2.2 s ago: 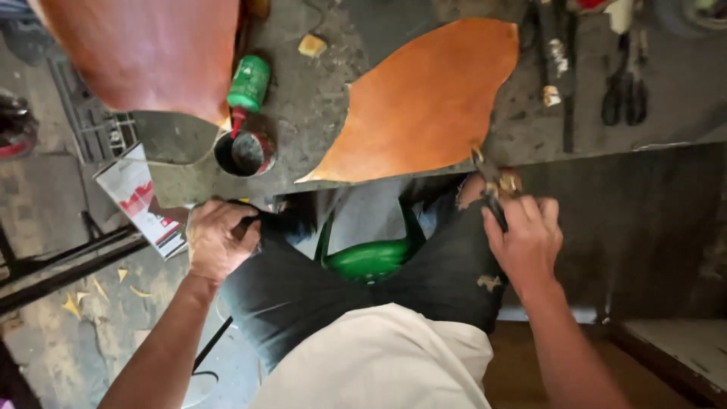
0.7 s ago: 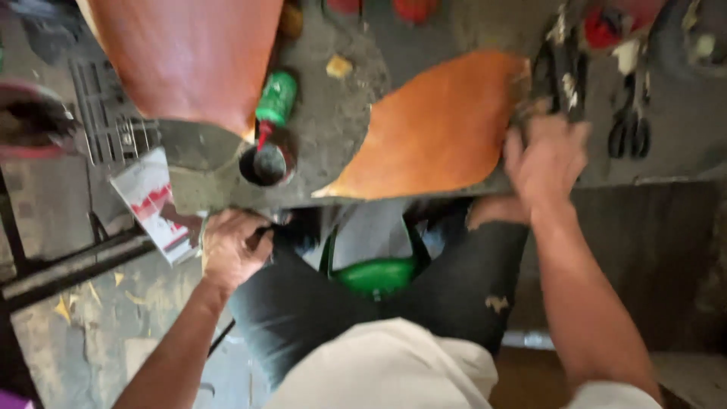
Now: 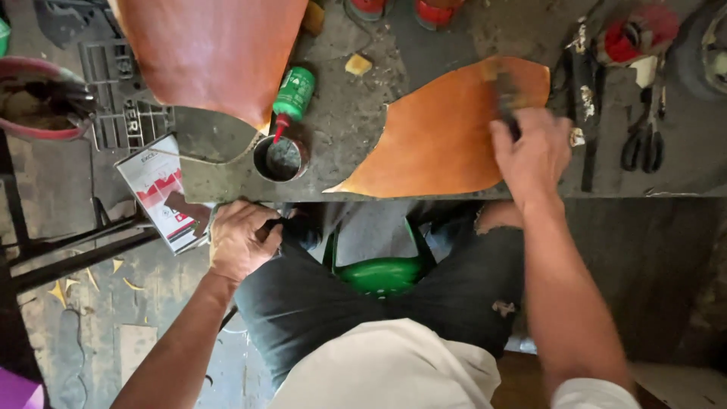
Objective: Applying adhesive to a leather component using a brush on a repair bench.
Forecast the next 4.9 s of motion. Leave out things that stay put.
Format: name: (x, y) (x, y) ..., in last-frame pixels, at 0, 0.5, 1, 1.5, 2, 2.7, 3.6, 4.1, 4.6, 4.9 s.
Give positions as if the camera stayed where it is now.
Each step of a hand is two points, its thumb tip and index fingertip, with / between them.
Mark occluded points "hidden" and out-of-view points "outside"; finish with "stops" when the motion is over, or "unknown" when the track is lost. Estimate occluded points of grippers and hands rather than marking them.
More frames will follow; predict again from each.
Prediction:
black-handled glue brush: (505, 100) (536, 113) (475, 178) (411, 223) (393, 220) (463, 90) outside (452, 163) (478, 174) (381, 215)
left hand: (282, 227)/(277, 219) (282, 226)/(276, 219) (283, 225)/(275, 218) (283, 226)/(276, 219) (282, 226)/(275, 218) (275, 222)/(274, 217) (265, 218)/(269, 215) (273, 217)/(272, 212) stops
right hand: (496, 125)/(515, 126) (518, 139)/(537, 141) (466, 201)/(482, 202) (412, 246)/(422, 240) (392, 245)/(403, 239) (454, 121)/(471, 108) outside (443, 181)/(456, 175) (466, 196)/(481, 196) (377, 236)/(388, 226)

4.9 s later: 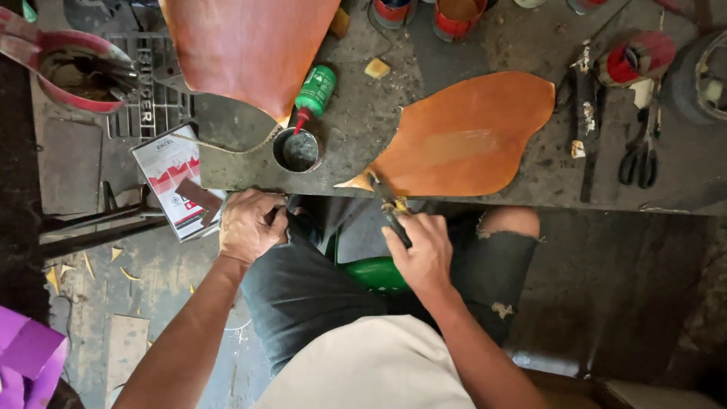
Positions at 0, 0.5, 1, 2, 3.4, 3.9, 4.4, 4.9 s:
black-handled glue brush: (391, 211) (509, 193) (456, 210) (400, 219) (478, 205) (445, 227) (482, 228) (545, 170)
right hand: (386, 232)/(397, 222) (494, 208)/(509, 211) (447, 233)/(459, 234) (395, 242)/(409, 234) (465, 222)/(479, 220) (443, 248)/(455, 245) (475, 248)/(490, 245) (537, 190)/(552, 185)

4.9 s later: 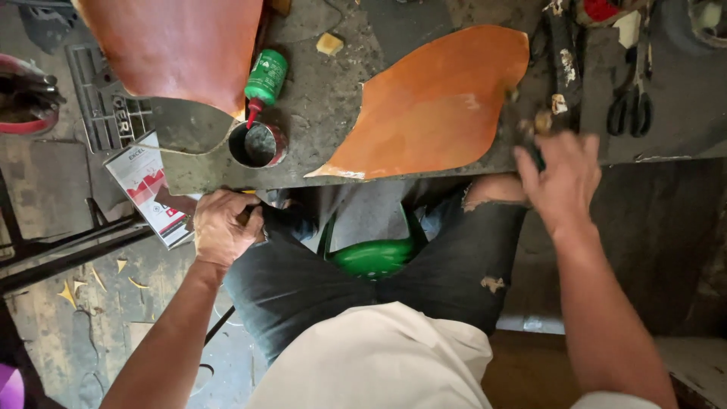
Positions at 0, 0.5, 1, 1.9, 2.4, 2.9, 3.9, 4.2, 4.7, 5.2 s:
black-handled glue brush: (526, 131) (532, 125) (509, 166) (482, 183) (378, 206) (470, 148) (516, 72) (467, 91) (456, 86) (468, 80)
right hand: (519, 153)/(536, 145) (526, 148)/(541, 138) (503, 187)/(517, 177) (472, 195)/(485, 194) (375, 230)/(386, 220) (457, 170)/(470, 171) (506, 98)/(524, 95) (459, 115)/(479, 106) (451, 113)/(468, 104) (458, 108)/(478, 98)

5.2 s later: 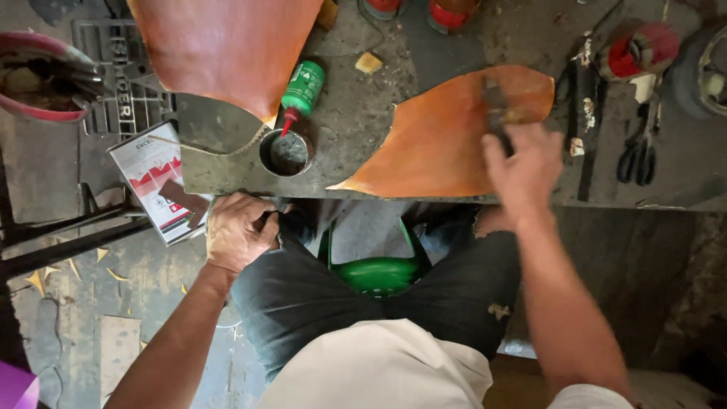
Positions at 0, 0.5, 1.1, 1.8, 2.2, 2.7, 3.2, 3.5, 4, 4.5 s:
black-handled glue brush: (496, 116) (475, 122) (453, 125) (561, 124) (512, 148) (547, 162) (567, 130) (561, 147) (531, 182) (525, 200)
right hand: (483, 141)/(504, 134) (465, 147)/(481, 143) (445, 152)/(465, 148) (543, 145)/(569, 138) (509, 171)/(521, 163) (543, 185)/(558, 173) (558, 152)/(574, 148) (555, 167)/(570, 161) (527, 203)/(542, 192) (519, 221)/(534, 217)

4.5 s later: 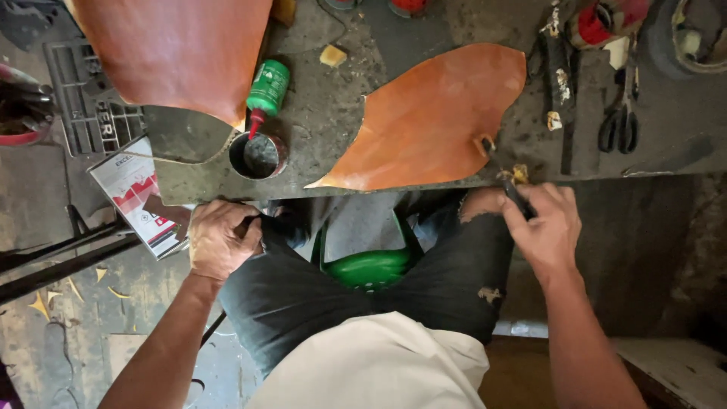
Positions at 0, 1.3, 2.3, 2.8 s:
black-handled glue brush: (507, 178) (411, 155) (485, 85) (475, 90)
right hand: (503, 200)/(518, 195) (413, 182)/(426, 172) (476, 105)/(493, 104) (466, 111)/(482, 108)

